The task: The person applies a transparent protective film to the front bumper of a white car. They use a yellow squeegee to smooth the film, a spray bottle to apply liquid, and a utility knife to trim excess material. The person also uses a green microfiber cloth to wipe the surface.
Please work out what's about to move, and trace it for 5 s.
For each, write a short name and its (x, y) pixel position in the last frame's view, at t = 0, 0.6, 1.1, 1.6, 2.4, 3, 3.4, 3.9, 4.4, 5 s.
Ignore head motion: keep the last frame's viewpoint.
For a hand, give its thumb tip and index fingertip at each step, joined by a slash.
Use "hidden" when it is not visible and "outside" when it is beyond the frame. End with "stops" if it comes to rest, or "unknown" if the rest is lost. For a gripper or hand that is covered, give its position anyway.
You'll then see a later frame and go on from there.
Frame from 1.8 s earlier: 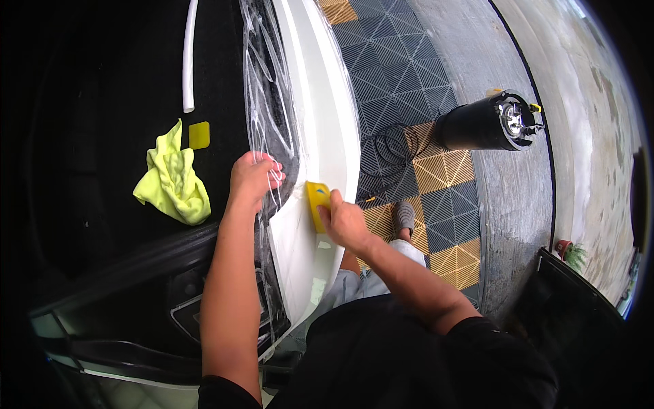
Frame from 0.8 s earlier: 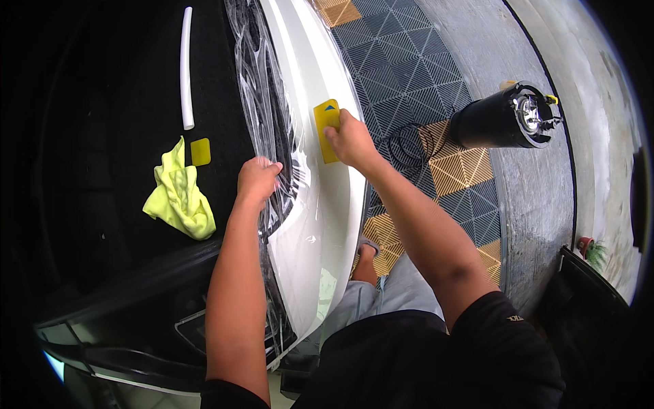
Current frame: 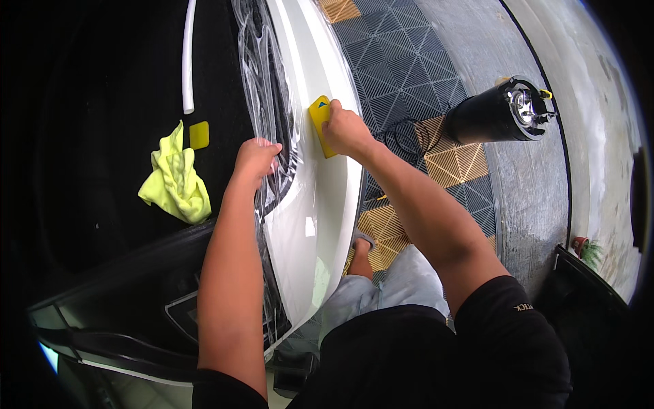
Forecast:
large yellow squeegee: (322, 124) (336, 156) (309, 291) (327, 172) (324, 203) (325, 208) (360, 373) (561, 194) stops
black and yellow spray wand with hose: (382, 197) (382, 197) (382, 197) (382, 197) (382, 197) (382, 197) (382, 197) (382, 197) (391, 204) (336, 247)
transparent protective film: (296, 169) (294, 170) (300, 169) (302, 171) (298, 197) (295, 203) (300, 183) (295, 214) (297, 197) (300, 169)
left hand: (280, 145)/(276, 150) (280, 145)/(276, 149) (283, 144)/(279, 148) (283, 144)/(278, 148) (268, 203)/(254, 178) (267, 232)/(265, 220) (282, 232)/(272, 217) (264, 291)/(265, 292) unknown
right hand: (331, 124)/(339, 117) (335, 163)/(348, 152) (320, 282)/(329, 271) (330, 172)/(341, 168) (330, 209)/(336, 203) (325, 211)/(337, 207) (400, 365)/(374, 360) (415, 186)/(410, 178) (395, 205)/(385, 202) (364, 252)/(330, 222)

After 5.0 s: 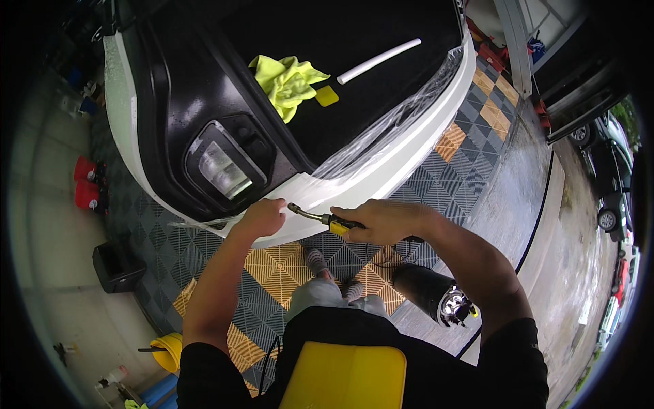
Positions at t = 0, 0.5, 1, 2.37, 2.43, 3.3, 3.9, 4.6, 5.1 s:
black and yellow spray wand with hose: (338, 225) (326, 169) (337, 162) (277, 185) (277, 184) (243, 279) (228, 303) (197, 248) (200, 250)
transparent protective film: (342, 182) (333, 200) (332, 199) (260, 221) (257, 223) (242, 224) (252, 221) (243, 241) (236, 243)
left hand: (285, 217)/(283, 209) (307, 214)/(298, 206) (301, 217)/(299, 221) (211, 231)/(218, 222) (199, 231)/(202, 219) (207, 227)/(208, 224) (211, 227)/(212, 225) (228, 240)/(230, 241) (223, 243)/(229, 246)
right hand: (349, 240)/(341, 215) (331, 170)/(335, 173) (344, 160)/(338, 167) (278, 186)/(279, 182) (280, 190)/(276, 183) (256, 286)/(263, 262) (233, 315)/(247, 289) (206, 255)/(227, 256) (208, 250)/(227, 251)

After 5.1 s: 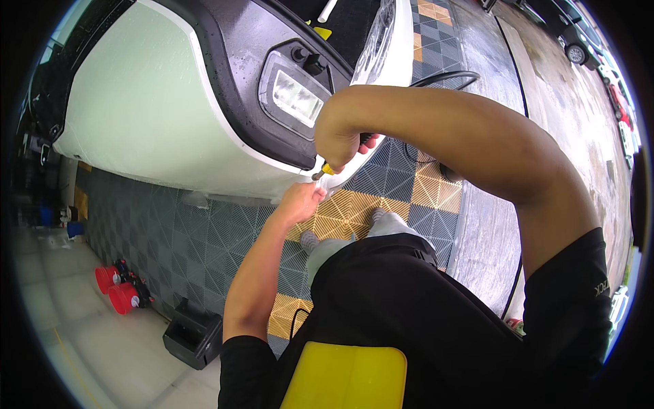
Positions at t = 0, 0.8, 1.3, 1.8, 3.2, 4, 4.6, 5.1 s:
black and yellow spray wand with hose: (328, 168) hidden hidden (369, 230) (405, 212) (437, 169) (399, 171) (389, 177)
transparent protective film: (325, 184) (326, 183) (303, 189) (330, 172) (345, 155) (338, 148) (337, 153) (335, 156)
left hand: (313, 193)/(319, 194) (328, 192)/(331, 193) (313, 195)/(315, 195) (296, 186)/(298, 189) (325, 194)/(314, 190) (304, 183)/(303, 192) stops
right hand: (336, 162)/(354, 152) (319, 175)/(325, 159) (310, 160)/(316, 151) (367, 253)/(373, 235) (403, 225)/(406, 196) (446, 175)/(423, 155) (413, 173)/(389, 160) (402, 178)/(379, 163)

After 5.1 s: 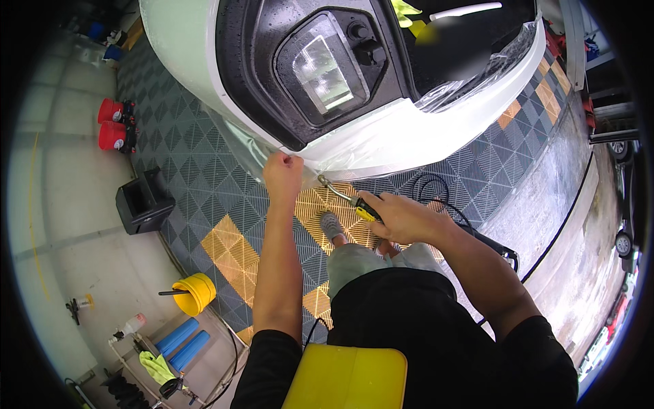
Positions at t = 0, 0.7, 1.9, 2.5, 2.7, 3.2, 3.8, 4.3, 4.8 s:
black and yellow spray wand with hose: (366, 211) (367, 197) (335, 200) (313, 266) (282, 264) (270, 222) (321, 268) stops
transparent protective film: (337, 151) (331, 152) (329, 191) (334, 159) (328, 160) (332, 163) (324, 150) (319, 148) (318, 145)
left hand: (295, 154)/(288, 159) (314, 185)/(305, 179) (312, 195)/(318, 191) (276, 137)/(276, 143) (271, 168)/(288, 149) (291, 189)/(304, 183) (235, 127)/(255, 143) (241, 142)/(252, 152) (231, 144)/(235, 146)
right hand: (372, 225)/(367, 192) (377, 213)/(372, 190) (338, 194)/(354, 187) (309, 284)/(320, 262) (274, 272)/(289, 254) (259, 227)/(263, 219) (313, 203)/(316, 205) (317, 186)/(316, 186) (309, 177)/(307, 174)

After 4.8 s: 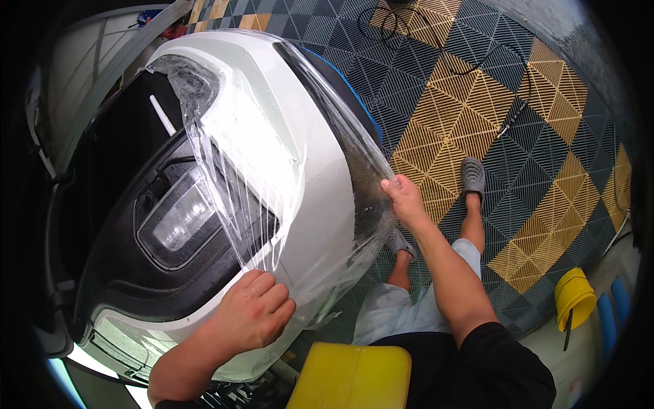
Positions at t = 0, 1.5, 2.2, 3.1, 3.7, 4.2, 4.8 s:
left hand: (282, 317)/(277, 313) (285, 314)/(292, 284) (282, 311)/(288, 283) (288, 302)/(285, 297) (294, 313)/(288, 308) (287, 310)/(285, 302) (286, 298)/(297, 270)
right hand: (383, 184)/(383, 188) (370, 188)/(378, 179) (376, 196)/(378, 197) (378, 199)/(384, 199) (395, 197)/(399, 198) (369, 201)/(376, 197) (357, 203)/(368, 193)

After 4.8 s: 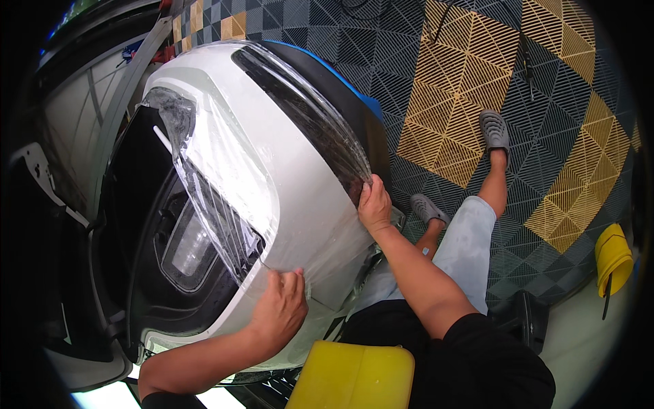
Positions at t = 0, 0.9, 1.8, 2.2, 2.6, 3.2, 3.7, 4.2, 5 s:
large yellow squeegee: (354, 376) (354, 376) (356, 247) (346, 245) (298, 390) (305, 370) (305, 370) (304, 393) (319, 204)
transparent protective film: (286, 194) (296, 197) (303, 193) (249, 216) (268, 228) (271, 239) (279, 232) (278, 222) (254, 222)
left hand: (294, 299)/(301, 271) (342, 259)/(346, 233) (365, 273)/(361, 260) (270, 307)/(270, 285) (232, 265)/(237, 251) (236, 265)/(232, 263) (231, 273)/(249, 260) (261, 291)/(274, 267) (217, 261)/(207, 235)
right hand: (363, 185)/(373, 173) (366, 183)/(376, 161) (367, 240)/(350, 232) (344, 257)/(335, 247) outside (303, 288)/(296, 287) (297, 298)/(286, 291) outside (331, 216)/(310, 193)

